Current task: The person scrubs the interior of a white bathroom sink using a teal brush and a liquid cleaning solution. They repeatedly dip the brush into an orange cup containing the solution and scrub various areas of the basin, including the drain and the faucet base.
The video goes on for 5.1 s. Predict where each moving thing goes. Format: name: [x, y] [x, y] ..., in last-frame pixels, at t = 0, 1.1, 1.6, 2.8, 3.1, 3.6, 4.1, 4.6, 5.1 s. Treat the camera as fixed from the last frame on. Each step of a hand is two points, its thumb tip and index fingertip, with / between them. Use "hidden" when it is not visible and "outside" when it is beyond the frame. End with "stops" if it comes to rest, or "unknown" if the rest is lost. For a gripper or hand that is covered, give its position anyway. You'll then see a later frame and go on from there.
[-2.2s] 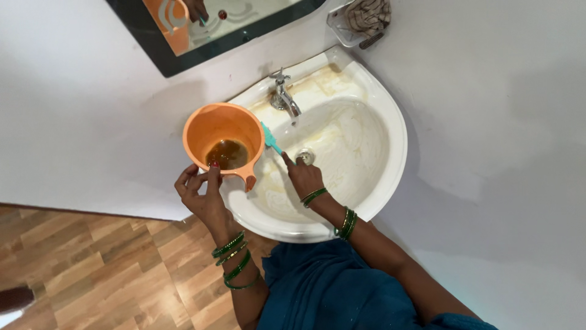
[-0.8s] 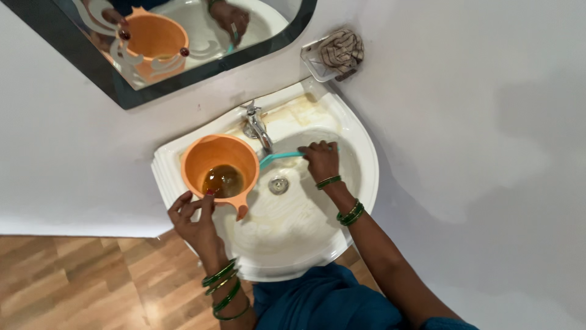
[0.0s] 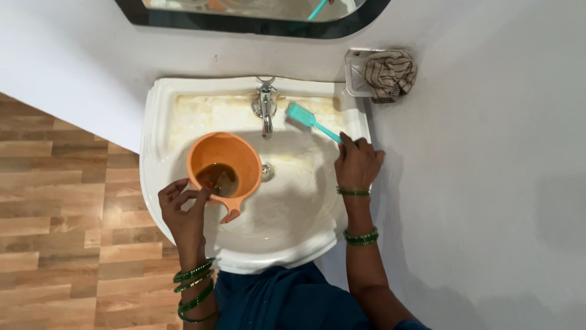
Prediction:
orange plastic mug: [224, 168] [241, 167] [245, 170] stops
teal scrub brush: [316, 126] [298, 127] [300, 119] [286, 127] [286, 125] [283, 127] [285, 115] [280, 114] [283, 120]
left hand: [210, 190]/[204, 196] [227, 186]/[219, 192] [231, 188]/[223, 195] [234, 188]/[228, 194] stops
right hand: [342, 147]/[340, 138] [325, 134]/[325, 135] [325, 128]/[324, 129] [301, 139]/[303, 139] [300, 138]/[301, 138] [295, 140]/[297, 137] [297, 130]/[299, 130] [294, 131]/[295, 130] [295, 137]/[297, 138]

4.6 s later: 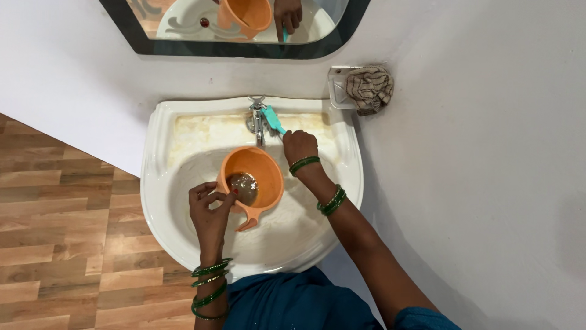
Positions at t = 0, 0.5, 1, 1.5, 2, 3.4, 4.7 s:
orange plastic mug: [252, 179] [250, 178] [253, 178] [252, 176] [256, 178] [154, 171] [153, 161]
teal scrub brush: [278, 127] [282, 133] [280, 136] [282, 127] [281, 125] [222, 132] [217, 160]
left hand: [236, 194]/[231, 200] [236, 193]/[230, 200] [237, 193]/[232, 199] [237, 192]/[233, 198] [239, 193]/[234, 199] [132, 189]/[127, 197] [130, 183]/[129, 190]
right hand: [292, 143]/[294, 142] [294, 148]/[296, 149] [293, 152]/[294, 148] [296, 144]/[297, 142] [298, 144]/[298, 137] [238, 152]/[239, 151] [232, 175]/[228, 163]

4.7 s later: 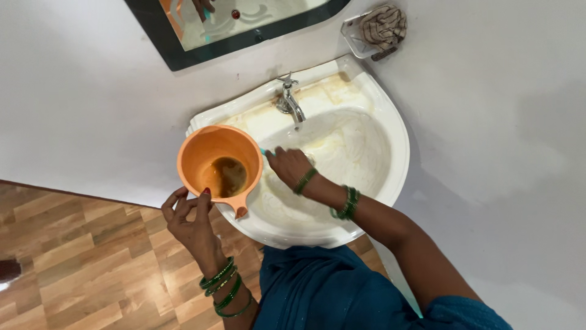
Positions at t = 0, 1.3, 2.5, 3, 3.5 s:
orange plastic mug: [220, 163] [229, 169] [232, 160] [230, 158] [233, 162]
teal scrub brush: [263, 151] [272, 116] [279, 139] [290, 146] [296, 141]
left hand: [206, 191]/[208, 199] [216, 196]/[217, 202] [218, 188]/[218, 193] stops
right hand: [282, 161]/[273, 151] [287, 134]/[284, 124] [297, 165]/[291, 150] [307, 159]/[307, 145] [320, 143]/[327, 140]

